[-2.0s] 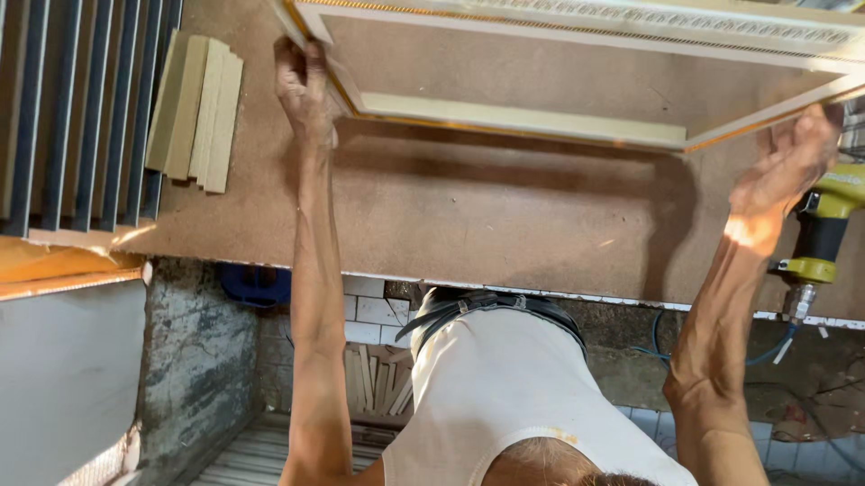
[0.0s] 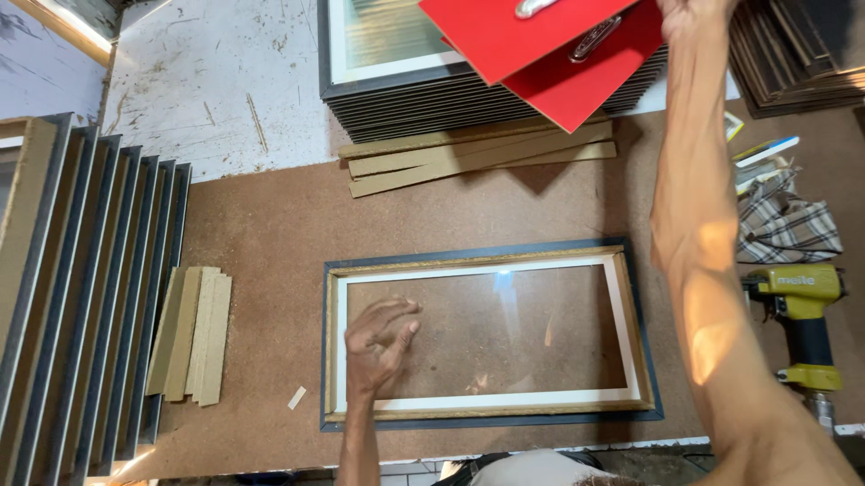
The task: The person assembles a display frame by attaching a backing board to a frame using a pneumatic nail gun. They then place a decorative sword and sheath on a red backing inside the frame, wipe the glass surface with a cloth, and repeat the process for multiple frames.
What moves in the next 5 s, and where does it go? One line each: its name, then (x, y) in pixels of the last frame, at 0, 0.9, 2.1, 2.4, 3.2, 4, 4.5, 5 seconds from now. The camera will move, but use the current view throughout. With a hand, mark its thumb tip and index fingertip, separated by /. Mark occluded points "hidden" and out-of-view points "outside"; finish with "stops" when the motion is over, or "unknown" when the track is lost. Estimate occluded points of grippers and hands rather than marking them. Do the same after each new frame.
red backing board with sword and sheath: (534, 20) (532, 242) (470, 271) (467, 275) (478, 281) (468, 284) (511, 312) (535, 310)
left hand: (416, 323)/(414, 310) (489, 173)/(467, 176) (455, 229)/(436, 227) (451, 235)/(435, 229) (454, 244)/(433, 241) (457, 250)/(442, 240) (510, 386)/(514, 377) (515, 395)/(524, 381)
right hand: outside (630, 325)/(626, 314) (613, 245)/(613, 240) (619, 259)/(612, 254) (644, 275)/(631, 263) (654, 292)/(642, 277) (747, 291)/(713, 285) (704, 315)/(687, 305)

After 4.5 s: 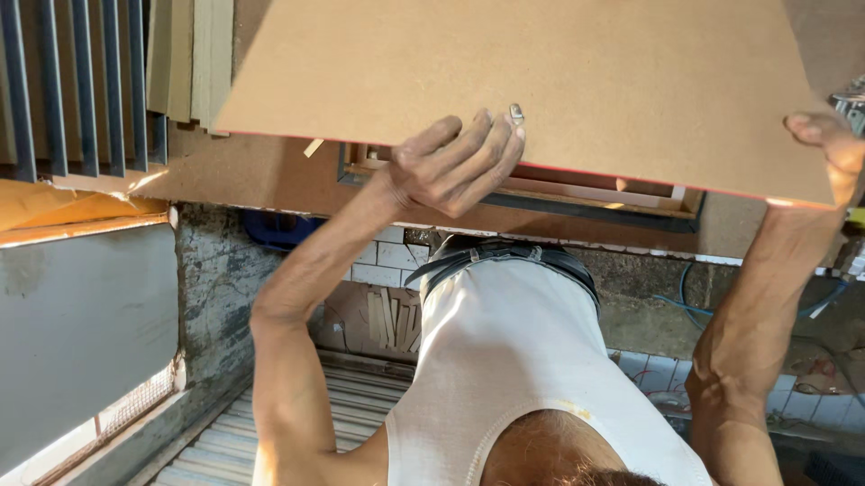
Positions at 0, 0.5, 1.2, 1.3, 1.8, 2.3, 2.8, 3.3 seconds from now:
red backing board with sword and sheath: (527, 81) (551, 106) (546, 150) (541, 155) (530, 160) (529, 159) (537, 137) (553, 113)
left hand: (505, 144)/(514, 130) (499, 192)/(514, 178) (404, 187)/(351, 136) (403, 187)/(352, 137) (402, 196)/(352, 142) (401, 195)/(352, 142) (401, 190)/(351, 123) (519, 216)/(549, 162)
right hand: (839, 110)/(794, 101) (753, 144)/(735, 133) (765, 143)/(771, 115) (764, 153)/(777, 123) (708, 195)/(729, 167) (674, 220)/(719, 180) (684, 223)/(741, 171) (562, 54)/(577, 34)

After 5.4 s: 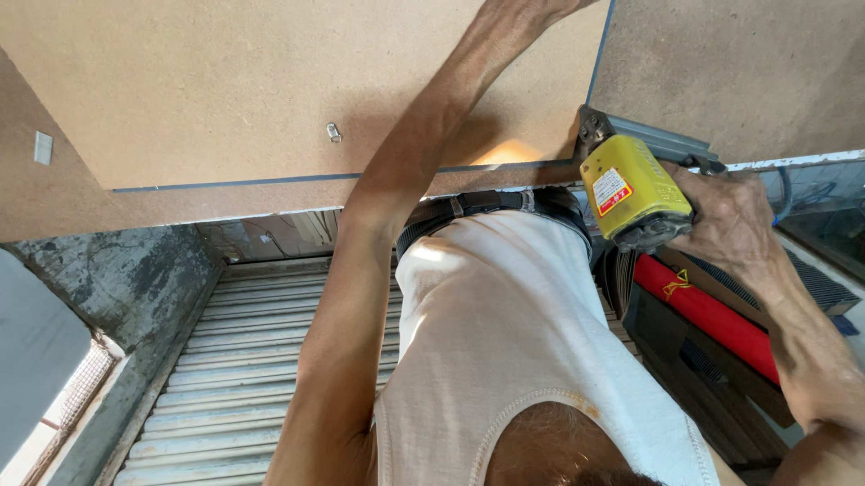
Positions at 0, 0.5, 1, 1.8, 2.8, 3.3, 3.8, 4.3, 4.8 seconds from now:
yellow pneumatic nail gun: (638, 186) (645, 185) (677, 131) (840, 36) outside outside outside (776, 139) (687, 159)
right hand: (646, 215)/(659, 166) (657, 221)/(674, 176) (690, 178)/(708, 143) (786, 99)/(783, 53) outside outside outside (723, 178)/(724, 124) (645, 199)/(641, 153)

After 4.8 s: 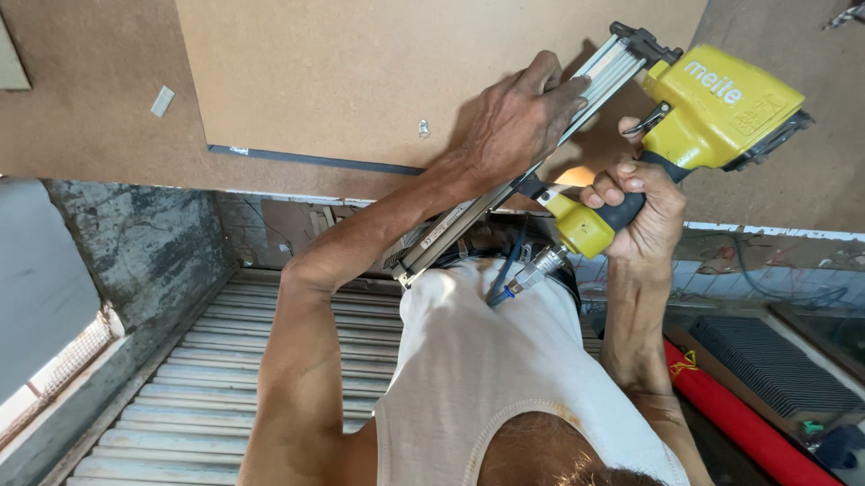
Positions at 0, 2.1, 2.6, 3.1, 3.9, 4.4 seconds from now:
yellow pneumatic nail gun: (669, 135) (671, 234) (667, 232) (708, 184) (703, 158) (767, 72)
right hand: (628, 172)/(630, 131) (683, 263)/(693, 204) (679, 264)/(694, 206) (708, 237)/(736, 186) (709, 212)/(741, 157) (728, 125)/(733, 93)

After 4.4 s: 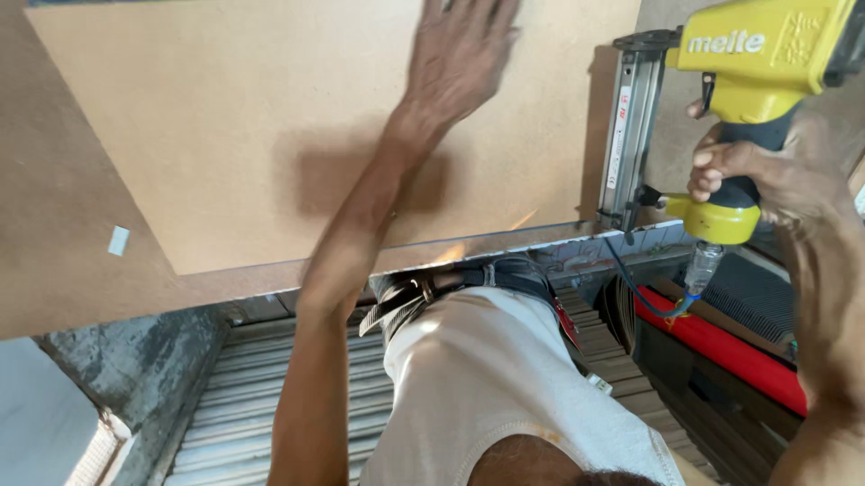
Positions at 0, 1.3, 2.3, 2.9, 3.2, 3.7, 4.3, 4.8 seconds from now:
yellow pneumatic nail gun: (730, 101) (598, 58) (416, 66) (367, 62) (329, 86) (219, 88) (264, 175) (286, 217)
right hand: (701, 156)/(699, 119) (580, 132)/(572, 90) (419, 145)/(406, 97) (381, 150)/(370, 98) (353, 173)/(340, 125) (265, 166)/(239, 115) (302, 247)/(281, 195) (326, 280)/(304, 238)

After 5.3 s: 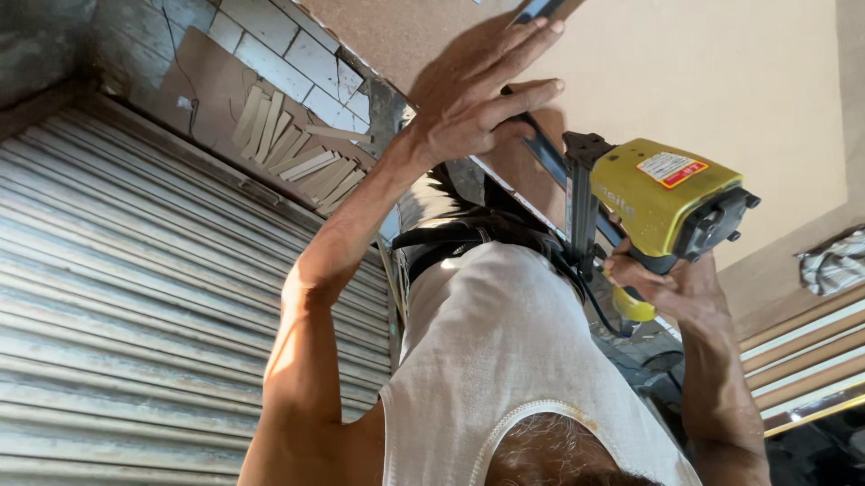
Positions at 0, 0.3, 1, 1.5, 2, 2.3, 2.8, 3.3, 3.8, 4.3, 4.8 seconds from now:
white and gold glass display frame: (669, 115) (669, 115) (669, 115) (669, 115) (669, 115) (669, 115) (669, 115) (669, 115) (669, 115) (680, 34) (745, 179)
red backing board with sword and sheath: (683, 115) (683, 115) (683, 115) (683, 115) (683, 115) (683, 115) (683, 115) (683, 115) (683, 115) (690, 34) (756, 182)
yellow pneumatic nail gun: (655, 209) (629, 211) (633, 265) (619, 258) (621, 258) (624, 258) (648, 288) (649, 281) (718, 272) (793, 239) (793, 239)
left hand: (537, 118)/(560, 79) (536, 96)/(571, 88) (569, 137)/(620, 112) (583, 167)/(657, 148) (586, 166)/(660, 144) (584, 166)/(657, 144) (603, 191)/(673, 156) (619, 198)/(681, 181) (620, 193)/(676, 168) outside outside
right hand: (613, 265)/(621, 222) (597, 268)/(606, 230) (614, 307)/(625, 276) (613, 300)/(610, 290) (608, 298)/(605, 292) (611, 298)/(608, 293) (632, 321)/(636, 300) (634, 312)/(640, 290) (704, 284)/(710, 270) (729, 169)/(728, 172) (702, 325)/(698, 316)

